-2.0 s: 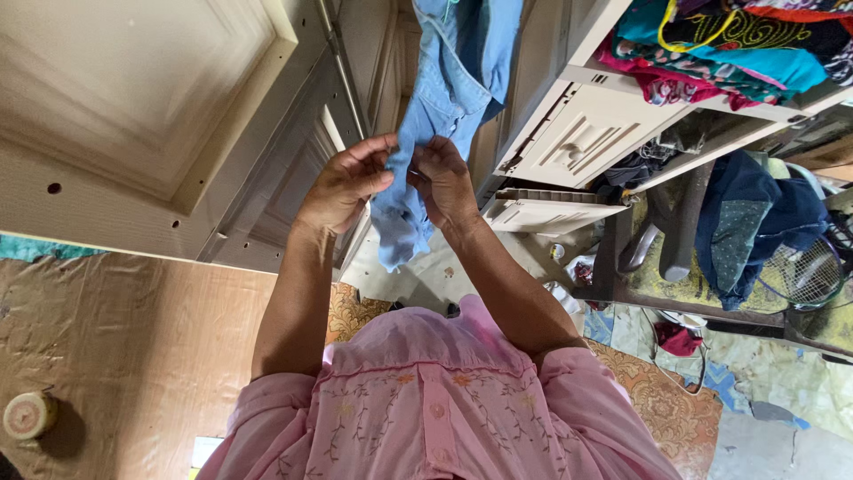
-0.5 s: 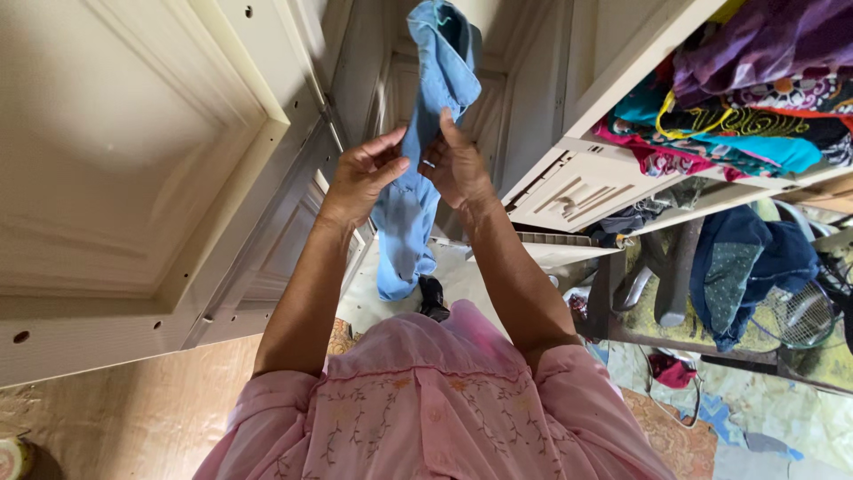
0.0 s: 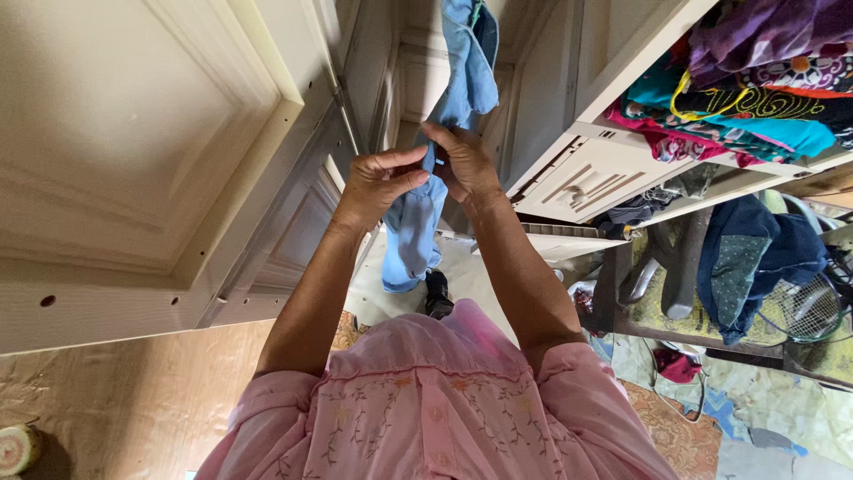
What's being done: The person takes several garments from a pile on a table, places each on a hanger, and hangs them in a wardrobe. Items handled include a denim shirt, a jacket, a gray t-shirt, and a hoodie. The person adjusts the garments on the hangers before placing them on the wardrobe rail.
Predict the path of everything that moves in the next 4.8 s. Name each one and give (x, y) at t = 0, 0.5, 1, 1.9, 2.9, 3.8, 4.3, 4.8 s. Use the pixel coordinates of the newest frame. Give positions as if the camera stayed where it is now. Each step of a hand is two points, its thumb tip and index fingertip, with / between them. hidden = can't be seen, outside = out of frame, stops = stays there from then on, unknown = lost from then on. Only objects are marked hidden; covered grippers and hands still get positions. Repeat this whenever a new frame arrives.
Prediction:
light blue shirt on a hanger: (433, 153) (434, 137) (433, 76) (427, 50) (395, 117) (416, 172) stops
left hand: (425, 179)/(426, 151) (425, 171)/(419, 149) (418, 68)/(416, 74) (402, 42)/(403, 43) (359, 161)/(355, 165) (356, 260)/(362, 262) (394, 357)/(399, 354) (390, 402)/(393, 393)
right hand: (431, 128)/(428, 131) (443, 78)/(449, 68) outside outside (392, 142)/(375, 149) (408, 253)/(403, 245) (460, 324)/(454, 316) (467, 358)/(461, 349)

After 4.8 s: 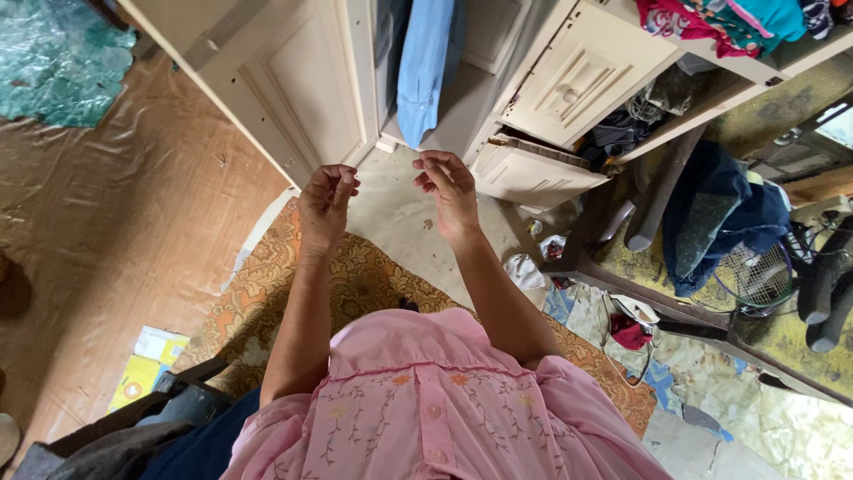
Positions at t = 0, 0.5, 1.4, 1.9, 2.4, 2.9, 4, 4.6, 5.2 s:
dark blue denim shirt on a black hanger: (213, 447) (213, 447) (213, 447) (213, 447) (213, 447) (213, 447) (213, 447) (213, 447) outside
left hand: (348, 173)/(353, 173) (260, 221)/(260, 211) (180, 274)/(186, 259) (188, 370)/(181, 357) (170, 473)/(164, 461) outside outside outside outside
right hand: (428, 163)/(425, 157) (335, 191)/(332, 183) (232, 191)/(225, 187) (193, 256)/(186, 255) (143, 358)/(136, 358) outside outside outside outside

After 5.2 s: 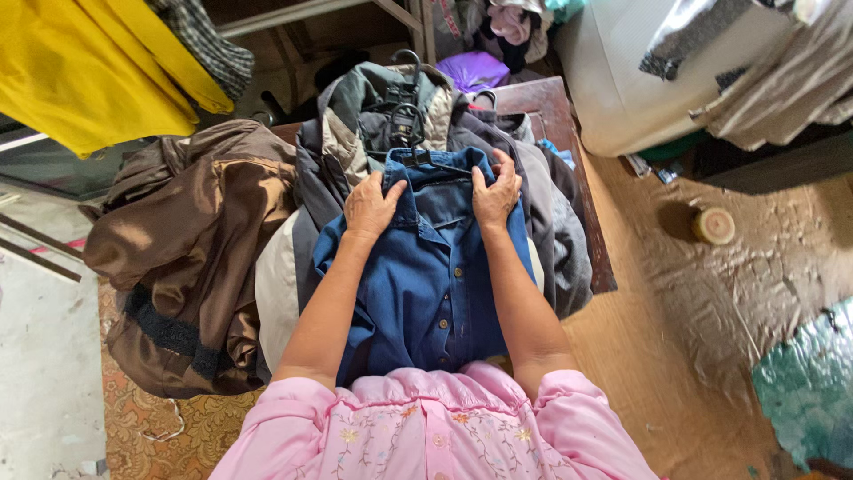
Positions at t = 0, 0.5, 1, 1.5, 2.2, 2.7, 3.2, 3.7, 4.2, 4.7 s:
dark blue denim shirt on a black hanger: (426, 267) (430, 275) (433, 309) (423, 318) (424, 316) (425, 315) (424, 314) (435, 312) (434, 309) (439, 305)
left hand: (405, 181)/(382, 180) (401, 194)/(383, 190) (412, 252)/(409, 224) (397, 240)/(391, 213) (402, 237)/(396, 214) (395, 237)/(392, 225) (379, 231)/(373, 224) (406, 242)/(397, 232) (429, 267)/(423, 252) (405, 225)/(393, 214)
right hand: (475, 171)/(496, 153) (518, 193)/(522, 190) (496, 215)/(508, 213) (467, 236)/(475, 224) (458, 239)/(461, 231) (476, 238)/(487, 227) (477, 238)/(485, 228) (504, 221)/(515, 215) (492, 221)/(503, 216) (497, 234)/(528, 218)

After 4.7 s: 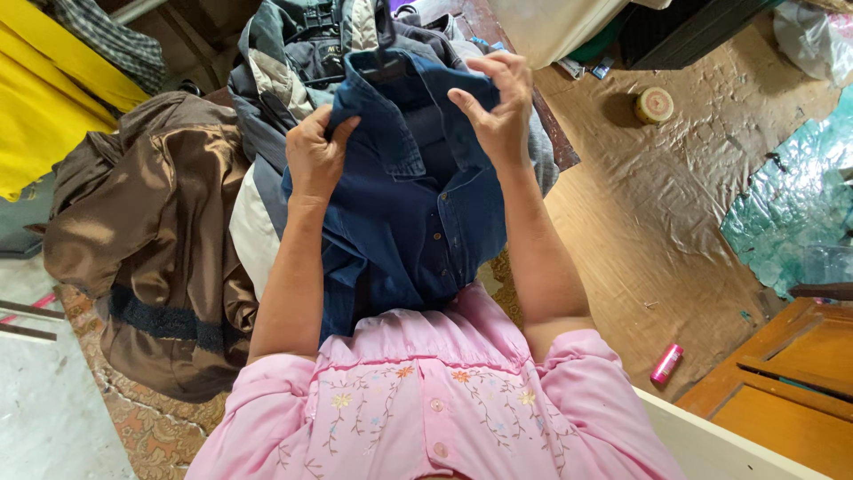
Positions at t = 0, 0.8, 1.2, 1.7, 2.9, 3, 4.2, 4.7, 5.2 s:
dark blue denim shirt on a black hanger: (416, 193) (405, 186) (399, 183) (409, 185) (487, 249) (509, 260) (612, 296) (566, 306) (526, 279)
left hand: (359, 116)/(345, 111) (346, 112)/(336, 109) (328, 108)/(319, 116) (332, 120)/(325, 123) (425, 219)/(415, 214) (451, 231)/(442, 226) (535, 243)/(521, 237) (510, 269)/(503, 255) (456, 258)/(447, 253)
right hand: (447, 93)/(470, 64) (446, 87)/(451, 97) (419, 130)/(426, 127) (521, 88)/(497, 82) (572, 167)/(581, 162) (601, 176)/(613, 174) (726, 236)/(744, 231) (652, 230)/(665, 224) (645, 197)/(622, 168)

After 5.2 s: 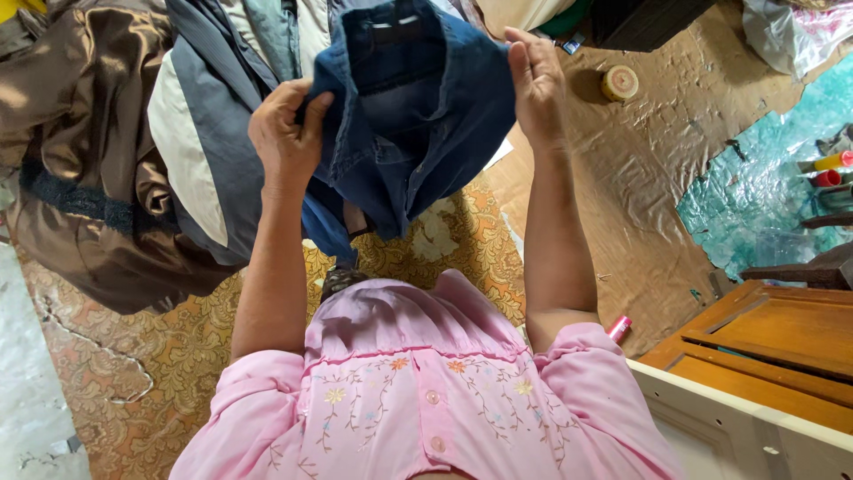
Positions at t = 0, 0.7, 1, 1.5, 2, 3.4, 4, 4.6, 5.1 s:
dark blue denim shirt on a black hanger: (407, 133) (397, 97) (395, 75) (411, 73) (411, 88) (497, 165) (636, 227) (672, 223) (644, 239)
left hand: (327, 91)/(318, 84) (302, 22)/(296, 10) (317, 0)/outside (384, 7)/outside (416, 45)/(413, 20) (502, 47)/(496, 35) (542, 129)/(537, 137) (585, 112)/(583, 116) (651, 151)/(656, 128)
right hand: (517, 47)/(507, 31) (550, 31)/(547, 31) (503, 33)/(529, 32) (507, 45)/(520, 54) (498, 55)/(512, 64) (596, 214)/(598, 220) (763, 297)/(747, 313) (761, 285)/(753, 314) (729, 307)/(729, 332)

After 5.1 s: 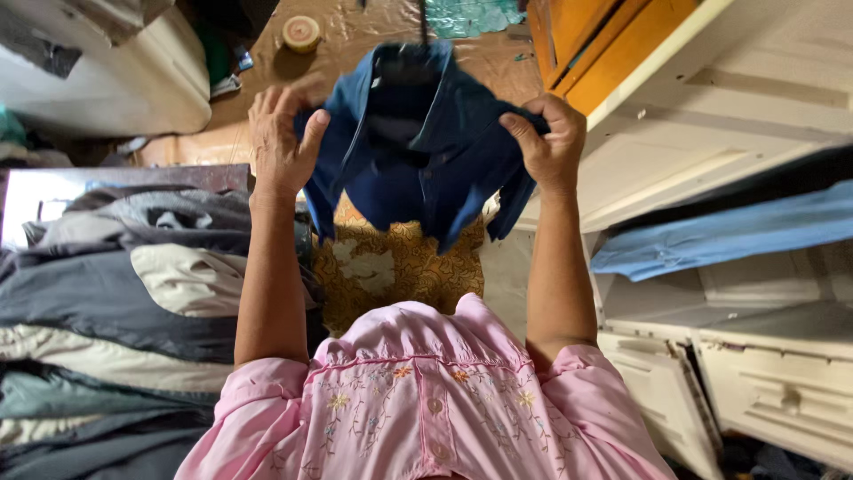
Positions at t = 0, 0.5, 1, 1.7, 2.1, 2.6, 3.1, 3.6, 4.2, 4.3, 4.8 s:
dark blue denim shirt on a black hanger: (413, 153) (421, 204) (398, 219) (419, 217) (428, 238) (471, 253) (534, 263) (580, 281) (726, 321) (755, 330) outside
left hand: (331, 114)/(314, 96) (383, 133)/(358, 139) (374, 153)/(353, 150) (378, 155)/(348, 156) (391, 155)/(361, 153) (439, 169)/(429, 157) (496, 202)/(486, 202) (565, 198)/(553, 190) (696, 236)/(705, 237) (704, 255)/(718, 254) (767, 244)/(782, 243)
right hand: (500, 115)/(522, 121) (528, 133)/(531, 135) (474, 169)/(480, 163) (500, 209)/(515, 197) (505, 255)/(514, 258) (576, 252)/(580, 259) (641, 280)/(652, 289) (687, 318)/(692, 326) (796, 372)/(793, 381) (829, 387)/(823, 398) outside

